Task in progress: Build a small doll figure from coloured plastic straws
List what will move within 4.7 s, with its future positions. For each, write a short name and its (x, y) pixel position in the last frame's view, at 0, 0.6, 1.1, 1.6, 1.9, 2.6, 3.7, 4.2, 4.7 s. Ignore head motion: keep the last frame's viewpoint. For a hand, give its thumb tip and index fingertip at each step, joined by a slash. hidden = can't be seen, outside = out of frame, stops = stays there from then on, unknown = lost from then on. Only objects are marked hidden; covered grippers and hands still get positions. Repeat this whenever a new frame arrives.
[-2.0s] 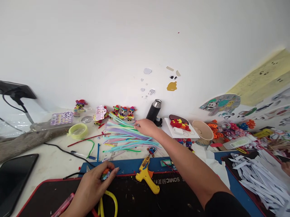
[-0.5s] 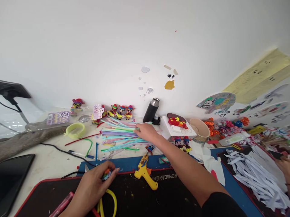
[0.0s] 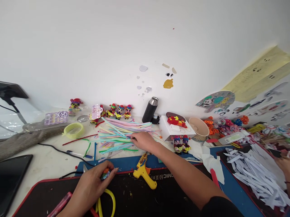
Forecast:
right hand: (132, 140)/(131, 141) (130, 133)/(129, 131) (128, 143)/(127, 139) (133, 136)/(133, 135) (139, 132)/(139, 132) (132, 139)/(131, 140) (130, 130)/(130, 131) (131, 124)/(130, 125) (126, 126)/(126, 125)

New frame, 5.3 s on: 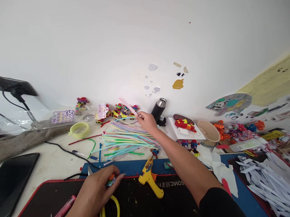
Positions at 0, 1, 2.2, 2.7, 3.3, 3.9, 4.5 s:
light blue and orange doll body: (111, 180) (111, 178) (108, 167) (106, 167) (104, 164) (110, 169) (111, 169)
bunch of pale pink straws: (133, 112) (143, 112) (129, 127) (124, 143) (129, 141) (122, 138) (126, 134)
pale lilac straw: hidden hidden hidden hidden (111, 170) (128, 154) (135, 143)
left hand: (122, 174)/(118, 177) (121, 173)/(117, 176) (117, 166)/(117, 160) (116, 166)/(118, 154) (113, 162)/(116, 148) (119, 169)/(119, 149) (120, 168)/(120, 152)
right hand: (136, 116)/(136, 117) (141, 111)/(143, 115) (130, 130)/(135, 132) (123, 147)/(135, 153) (121, 141)/(125, 148) (120, 144)/(128, 148) (132, 136)/(133, 137)

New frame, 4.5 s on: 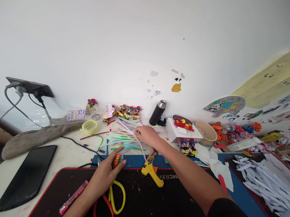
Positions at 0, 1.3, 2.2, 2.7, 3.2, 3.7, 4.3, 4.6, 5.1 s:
doll head with blue headdress: (156, 149) (156, 149) (156, 149) (155, 148) (161, 150) (158, 151) (133, 151) (132, 150) (129, 149)
bunch of pale pink straws: (130, 131) (137, 140) stops
left hand: (125, 159)/(125, 146) (125, 159)/(124, 150) (126, 161)/(126, 152) (126, 162)/(127, 153) (126, 161)/(127, 152) (129, 161)/(130, 155) (124, 159)/(127, 156) (124, 157)/(127, 151) (122, 156)/(124, 149)
right hand: (135, 133)/(136, 134) (159, 146)/(161, 147) (156, 145)/(158, 147) (155, 144)/(158, 147) (161, 147)/(163, 150) (158, 146)/(161, 149) (134, 148)/(137, 150) (133, 151)/(136, 153) (136, 149)/(137, 153)

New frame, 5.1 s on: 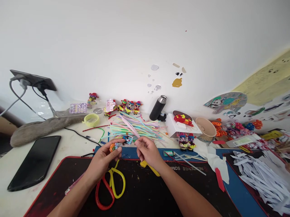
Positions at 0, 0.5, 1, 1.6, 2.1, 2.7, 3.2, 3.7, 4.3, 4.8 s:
light blue and orange doll body: (115, 147) (118, 152) (116, 148) (120, 149) (121, 153) (120, 154) (121, 154) (119, 151) stops
doll head with blue headdress: (128, 139) (130, 146) (135, 139) (125, 140) (123, 140) (122, 141) (122, 141) (119, 139) stops
left hand: (122, 147)/(124, 141) (127, 152)/(129, 147) (126, 147)/(126, 141) (126, 147)/(127, 149) (124, 145)/(127, 146) (121, 144)/(126, 145) (122, 141)/(124, 149) (119, 139)/(122, 145) (118, 139)/(121, 144) (117, 138)/(121, 141)
right hand: (135, 140)/(136, 145) (132, 147)/(133, 150) (137, 140)/(138, 144) (127, 142)/(127, 143) (124, 143)/(124, 146) (123, 144)/(124, 147) (126, 143)/(126, 150) (139, 140)/(138, 143) (143, 140)/(144, 142) (142, 141)/(144, 145)

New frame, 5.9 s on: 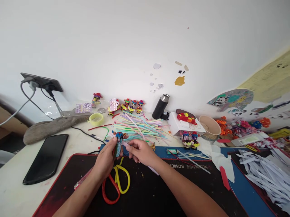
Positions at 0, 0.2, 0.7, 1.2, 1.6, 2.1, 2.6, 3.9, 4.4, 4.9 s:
light blue and orange doll body: (119, 148) (114, 146) (117, 148) (116, 147) (117, 148) (117, 149) (117, 149) (118, 149) (111, 145) (111, 145)
doll head with blue headdress: (119, 136) (114, 134) (117, 135) (117, 135) (117, 136) (118, 137) (118, 136) (119, 137) (111, 134) (112, 134)
bunch of pale pink straws: (140, 157) (138, 149) (135, 149) (134, 151) (135, 146) (135, 146) (135, 145) (136, 152) (139, 144) (137, 136)
left hand: (120, 136)/(126, 138) (115, 134)/(121, 138) (116, 135)/(119, 136) (115, 136)/(119, 136) (115, 136)/(120, 137) (119, 136)/(122, 139) (118, 136)/(121, 139) (119, 137)/(121, 141) (110, 135)/(116, 134) (110, 135)/(116, 134)
right hand: (124, 147)/(126, 149) (129, 144)/(130, 148) (133, 149)/(134, 155) (131, 153)/(133, 158) (134, 147)/(138, 154) (133, 147)/(134, 152) (133, 147)/(134, 151) (125, 154)/(125, 156) (135, 146)/(138, 151) (135, 138)/(137, 140)

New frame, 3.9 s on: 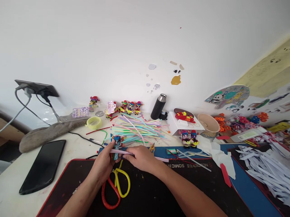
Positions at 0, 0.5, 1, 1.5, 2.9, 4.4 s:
light blue and orange doll body: (116, 152) (110, 149) (110, 149) (111, 149) (114, 150) (116, 153)
doll head with blue headdress: (117, 140) (109, 137) (110, 137) (111, 138) (114, 139) (117, 140)
bunch of pale pink straws: (135, 154) (138, 146) (135, 138) hidden hidden hidden
light blue straw: hidden hidden hidden hidden (133, 135) (126, 148)
left hand: (118, 139)/(120, 143) (108, 138)/(114, 137) (108, 138)/(114, 137) (111, 138)/(115, 138) (114, 138)/(118, 140) (120, 140)/(120, 142)
right hand: (124, 156)/(124, 158) (134, 148)/(137, 153) (134, 140)/(136, 141) (139, 124)/(139, 124) (136, 138)/(139, 141) (130, 149)/(130, 150)

